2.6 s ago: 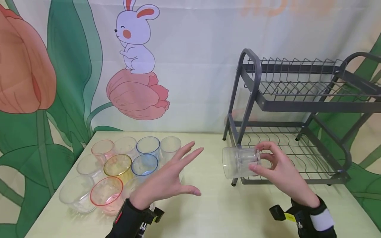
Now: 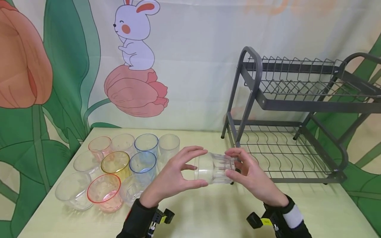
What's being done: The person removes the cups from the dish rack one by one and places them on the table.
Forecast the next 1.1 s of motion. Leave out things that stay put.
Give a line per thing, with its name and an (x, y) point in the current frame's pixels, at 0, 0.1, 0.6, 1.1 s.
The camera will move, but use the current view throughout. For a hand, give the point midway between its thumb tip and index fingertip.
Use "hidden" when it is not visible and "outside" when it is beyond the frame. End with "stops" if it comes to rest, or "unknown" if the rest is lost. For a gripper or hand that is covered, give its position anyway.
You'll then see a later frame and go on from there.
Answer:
clear faceted glass cup: (214, 168) (212, 170) (193, 184) (182, 194)
left hand: (201, 162) (199, 162) (188, 175) (179, 183)

